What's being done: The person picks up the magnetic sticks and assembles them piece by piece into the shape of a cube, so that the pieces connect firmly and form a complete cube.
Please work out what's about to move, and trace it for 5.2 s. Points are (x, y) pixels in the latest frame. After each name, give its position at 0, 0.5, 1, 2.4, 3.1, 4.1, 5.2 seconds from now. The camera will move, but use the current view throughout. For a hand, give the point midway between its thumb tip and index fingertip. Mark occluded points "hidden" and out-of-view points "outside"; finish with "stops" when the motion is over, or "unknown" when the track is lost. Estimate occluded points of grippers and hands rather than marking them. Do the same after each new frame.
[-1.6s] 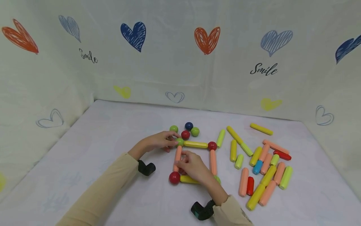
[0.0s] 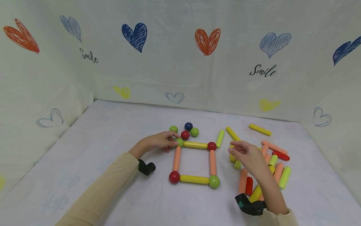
short light green magnetic stick: (238, 164) (238, 164) (238, 162) (235, 156) (202, 152) (187, 150) (186, 151)
right hand: (229, 148) (243, 157) (240, 160) (234, 157) (202, 157) (186, 154) (204, 146)

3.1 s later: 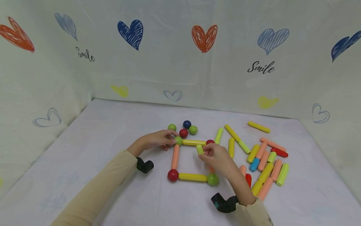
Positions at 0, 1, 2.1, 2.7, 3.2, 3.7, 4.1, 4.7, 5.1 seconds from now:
short light green magnetic stick: (200, 150) (185, 148) stops
yellow magnetic stick: (231, 148) (231, 148) (231, 148) (231, 148) (231, 148) (229, 148) (213, 150) (196, 160) (196, 161)
right hand: (200, 155) (185, 152) (202, 144) (232, 146) (230, 151) (230, 154) (215, 158) (199, 170) (199, 170)

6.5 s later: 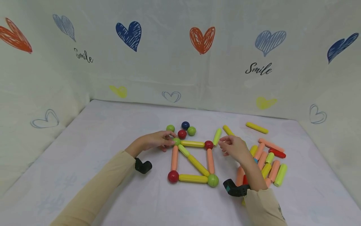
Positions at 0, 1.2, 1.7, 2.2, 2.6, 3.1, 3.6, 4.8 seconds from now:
long light green magnetic stick: (217, 137) (217, 138) (222, 138) (210, 140) (183, 162) (176, 168) (177, 168) (183, 163)
left hand: (174, 142) (174, 143) (175, 143) (176, 143) (177, 143) (178, 143) (170, 132) (165, 126)
right hand: (218, 143) (218, 142) (221, 142) (209, 146) (180, 168) (174, 175) (174, 175) (180, 171)

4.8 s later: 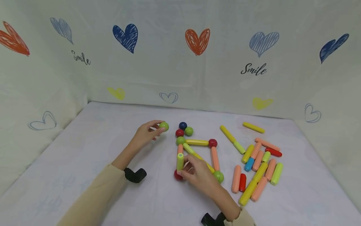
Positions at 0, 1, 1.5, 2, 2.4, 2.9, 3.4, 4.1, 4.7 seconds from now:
green magnetic ball: (164, 126) (180, 150) stops
peach magnetic stick: (236, 179) (236, 179) (236, 179) (236, 179) (236, 179) (236, 179) (235, 175) (236, 171) (231, 151)
left hand: (162, 126) (177, 152) (178, 156) (178, 156) (178, 155) (179, 154) stops
right hand: (177, 170) (177, 170) (177, 170) (190, 163) (220, 154) (238, 171) (236, 181) (238, 176) (230, 155)

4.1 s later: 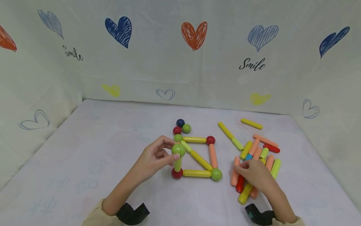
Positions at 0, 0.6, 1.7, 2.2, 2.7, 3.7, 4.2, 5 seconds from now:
peach magnetic stick: (235, 171) (230, 153) (204, 150) (204, 154) (201, 156) (198, 155) (198, 157) (194, 156)
red magnetic ball: (177, 131) (177, 131) (177, 131) (177, 131) (177, 131) (177, 131) (174, 132) (86, 160)
left hand: (176, 152) (176, 150) (178, 151) (188, 157) (186, 156) stops
right hand: (237, 173) (228, 153) (201, 153) (199, 156) (206, 134) (176, 130) (175, 131) (155, 136)

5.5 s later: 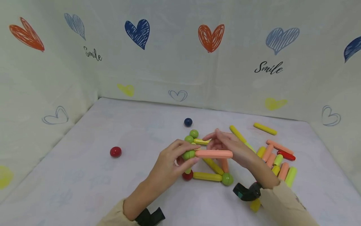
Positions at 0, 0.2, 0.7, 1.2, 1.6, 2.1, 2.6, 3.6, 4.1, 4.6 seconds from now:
red magnetic ball: (116, 152) (116, 152) (99, 159) (91, 162) (137, 151) (172, 147) (179, 147) hidden hidden hidden
left hand: (198, 156) (180, 149) unknown
right hand: (207, 138) (221, 145) (219, 156) (219, 157) (218, 158) (218, 159) (217, 158) (201, 153) (180, 150) (182, 148)

